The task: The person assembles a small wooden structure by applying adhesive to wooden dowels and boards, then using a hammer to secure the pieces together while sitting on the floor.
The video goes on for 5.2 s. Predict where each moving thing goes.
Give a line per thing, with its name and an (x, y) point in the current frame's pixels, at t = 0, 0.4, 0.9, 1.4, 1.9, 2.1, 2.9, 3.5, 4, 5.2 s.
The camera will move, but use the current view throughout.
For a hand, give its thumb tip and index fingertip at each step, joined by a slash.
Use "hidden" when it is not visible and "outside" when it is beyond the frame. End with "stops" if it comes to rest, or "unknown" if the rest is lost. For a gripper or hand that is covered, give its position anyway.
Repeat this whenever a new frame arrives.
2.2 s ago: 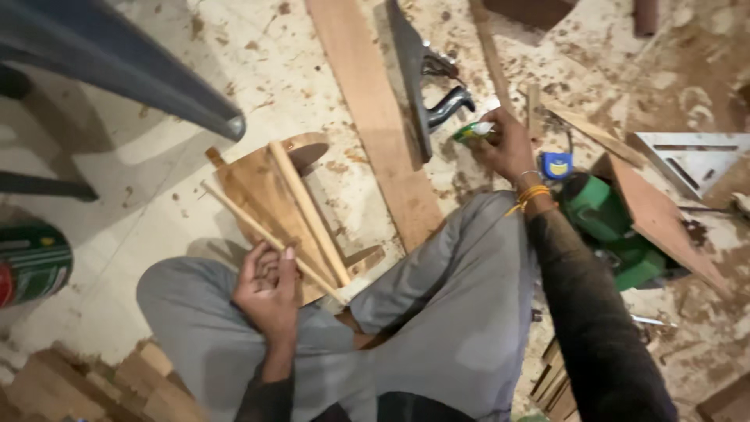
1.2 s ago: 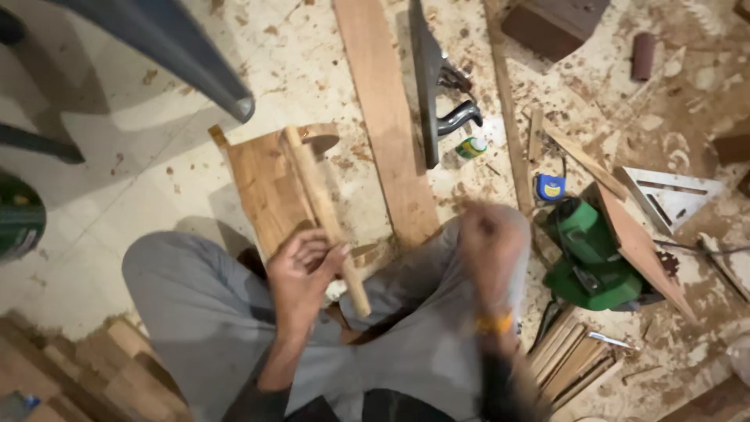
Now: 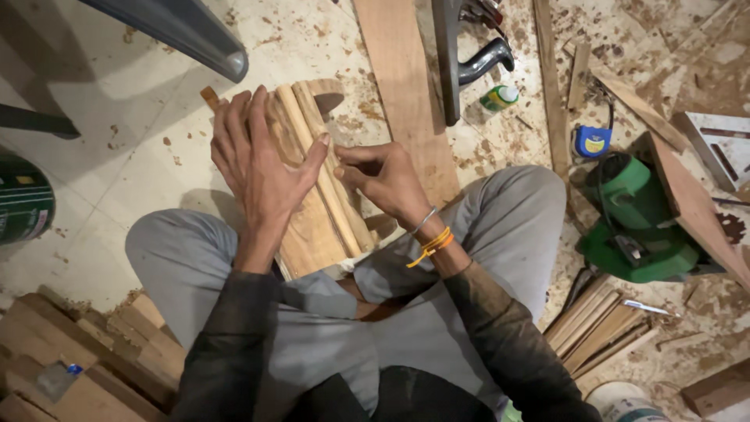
left hand: (322, 142)/(261, 91) (326, 146)/(263, 95) (325, 142)/(265, 96) (327, 145)/(268, 95) (329, 142)/(267, 93) (327, 140)/(266, 89) (328, 127)/(272, 87) (322, 118)/(296, 81) (323, 121)/(282, 70) (322, 122)/(272, 70)
right hand: (340, 172)/(339, 152) (341, 171)/(337, 151) (340, 171)/(339, 150) (340, 170)/(340, 148) (338, 169)/(339, 146) (339, 169)/(340, 146) (340, 169)/(339, 148) (340, 168)/(337, 149) (337, 167)/(336, 140) (582, 368)/(568, 364)

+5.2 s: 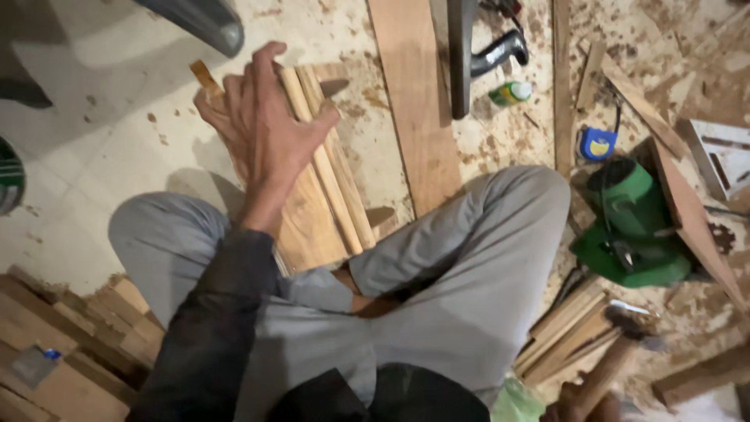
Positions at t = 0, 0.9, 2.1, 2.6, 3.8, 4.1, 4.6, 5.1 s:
wooden structure with rounded ends: (298, 170) (290, 183) (275, 179) (275, 181) (273, 181) (273, 180) (276, 184) (264, 189)
wooden dowel: (337, 157) (335, 168) (327, 167) (322, 167) (320, 166) (319, 164) (320, 169) (312, 175)
hammer with wooden handle: (609, 366) (399, 190) (349, 126) (380, 113) (355, 117) (344, 114) (338, 127) (418, 254)
left hand: (330, 113)/(281, 54) (334, 119)/(294, 75) (316, 115)/(280, 71) (316, 113)/(280, 67) (312, 115)/(271, 60) (315, 113)/(274, 62) (312, 114)/(272, 66) (331, 173)/(298, 112)
right hand: (565, 371)/(551, 366) (405, 266)/(430, 216) (365, 201)/(370, 156) (384, 197)/(391, 156) (372, 192)/(374, 147) (367, 187)/(367, 142) (363, 192)/(357, 145) (415, 313)/(437, 269)

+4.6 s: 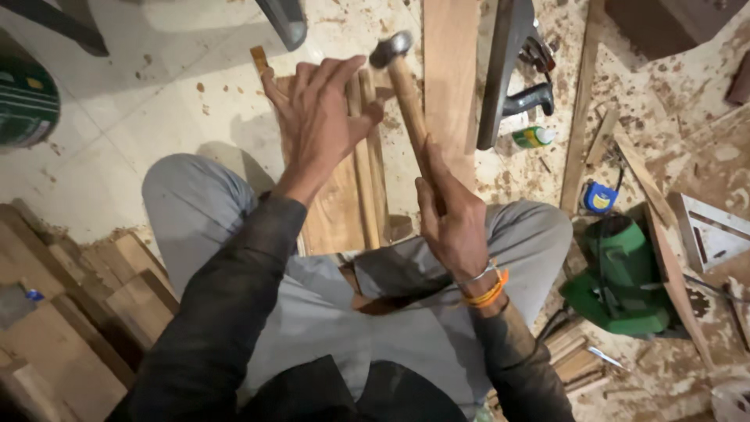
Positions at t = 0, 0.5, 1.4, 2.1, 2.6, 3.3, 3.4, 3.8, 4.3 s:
wooden structure with rounded ends: (333, 163) (329, 162) (330, 157) (330, 162) (328, 158) (325, 168) (325, 168) (335, 161) (318, 162)
wooden dowel: (375, 158) (373, 159) (375, 156) (376, 159) (377, 157) (371, 163) (371, 163) (372, 163) (344, 157)
hammer with wooden handle: (414, 121) (450, 249) (478, 305) (455, 314) (455, 305) (492, 320) (525, 334) (518, 374) hidden
left hand: (380, 109)/(359, 60) (388, 162)/(379, 101) (357, 244)/(392, 216) (361, 249)/(393, 220) (361, 246)/(394, 216) (374, 247)/(372, 182) (376, 215)/(338, 144) (386, 185)/(326, 116) (354, 175)/(286, 109)
right hand: (419, 182)/(428, 140) (438, 301)/(466, 265) (447, 358)/(471, 329) (436, 362)/(457, 329) (437, 359)/(456, 328) (472, 370)/(506, 344) (491, 382)/(528, 362) (491, 402)/(513, 390) (523, 401)/(538, 398)

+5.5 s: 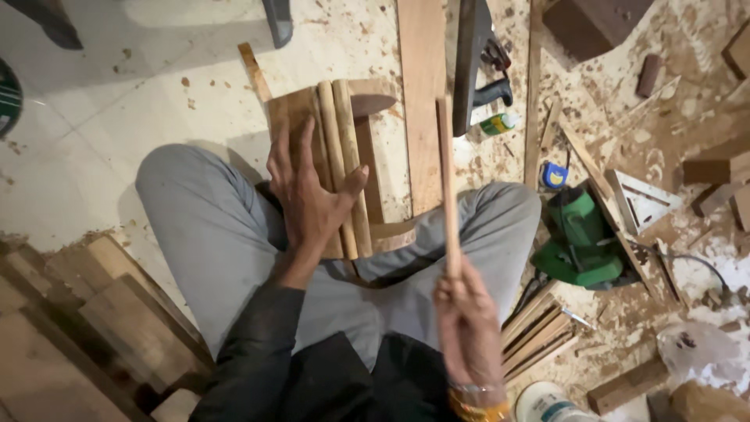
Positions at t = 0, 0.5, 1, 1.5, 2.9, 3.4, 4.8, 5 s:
wooden dowel: (353, 168) (348, 172) (346, 169) (345, 172) (345, 173) (344, 174) stops
wooden dowel: (449, 193) (354, 169) (374, 157) (360, 167) (359, 171) stops
left hand: (365, 170)/(308, 120) (346, 167)/(325, 123) (351, 169)/(333, 124) (366, 167)/(340, 117) (366, 143)/(342, 84) (366, 144)/(341, 83) (340, 124)/(319, 84) (302, 84)/(323, 85)
right hand: (459, 290)/(453, 260) (376, 241)/(383, 214) (381, 220)/(394, 198) (366, 230)/(379, 207) (376, 266)/(373, 243) (375, 268)/(372, 243) (382, 264)/(376, 242) (384, 262)/(378, 243)

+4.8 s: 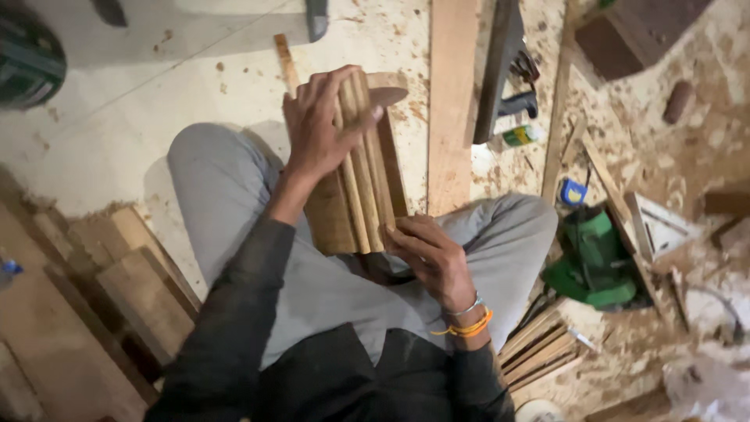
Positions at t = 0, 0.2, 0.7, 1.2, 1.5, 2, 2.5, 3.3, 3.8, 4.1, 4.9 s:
wooden structure with rounded ends: (347, 164) (344, 164) (336, 177) (335, 176) (340, 176) (339, 177) (342, 168) (344, 165) (342, 166) (339, 171) (321, 170)
wooden dowel: (361, 164) (364, 162) (361, 170) (364, 168) (368, 167) (367, 165) (377, 156) (379, 152) (378, 154) (365, 156) (343, 163)
wooden dowel: (375, 162) (378, 160) (375, 165) (377, 162) (380, 162) (379, 161) (391, 149) (392, 147) (391, 147) (391, 135) (356, 157)
left hand: (370, 110)/(354, 70) (338, 67)/(357, 72) (358, 72)/(350, 66) (363, 66)/(353, 64) (367, 66)/(360, 67) (318, 82)/(329, 71) (339, 91)/(341, 62) (342, 91)/(343, 62) (342, 89)/(346, 66) (361, 115)/(325, 73) (358, 129)/(319, 61)
right hand: (396, 252)/(393, 229) (399, 251)/(395, 231) (400, 253)/(388, 232) (395, 249)/(387, 228) (394, 250)/(387, 227) (402, 252)/(397, 226) (410, 242)/(412, 216) (411, 241)/(415, 214) (408, 236)/(417, 208) (419, 218)/(432, 201) (513, 304)/(527, 296)

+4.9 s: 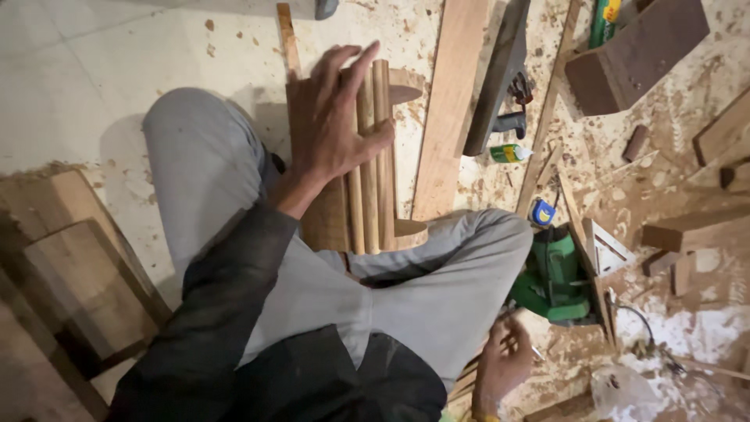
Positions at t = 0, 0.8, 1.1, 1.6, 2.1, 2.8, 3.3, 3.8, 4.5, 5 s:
wooden structure with rounded ends: (342, 162) (364, 159) (362, 161) (358, 160) (361, 165) (355, 162) (350, 162) (355, 165) stops
wooden dowel: (368, 159) (378, 159) (376, 160) (384, 163) (384, 166) (384, 158) (383, 158) (386, 162) (389, 168) (391, 166)
wooden dowel: (384, 156) (394, 160) (392, 162) (488, 209) (428, 176) (400, 162) (397, 160) (400, 164) (401, 168) (407, 166)
left hand: (391, 126)/(372, 44) (401, 129)/(391, 59) (405, 128)/(383, 49) (406, 198)/(401, 157) (402, 102)/(426, 72) (404, 77)/(394, 62) (398, 70)/(390, 61) (391, 62)/(393, 60) (382, 57)/(396, 61) (383, 73)/(401, 59)
right hand: (492, 321)/(506, 315) (484, 344)/(495, 335) (460, 241)/(477, 221) (484, 216)/(530, 195) (443, 256)/(453, 240) (392, 255)/(410, 228) (400, 255)/(408, 228) (407, 256)/(407, 232) (406, 264)/(409, 240) (401, 253)/(423, 217)

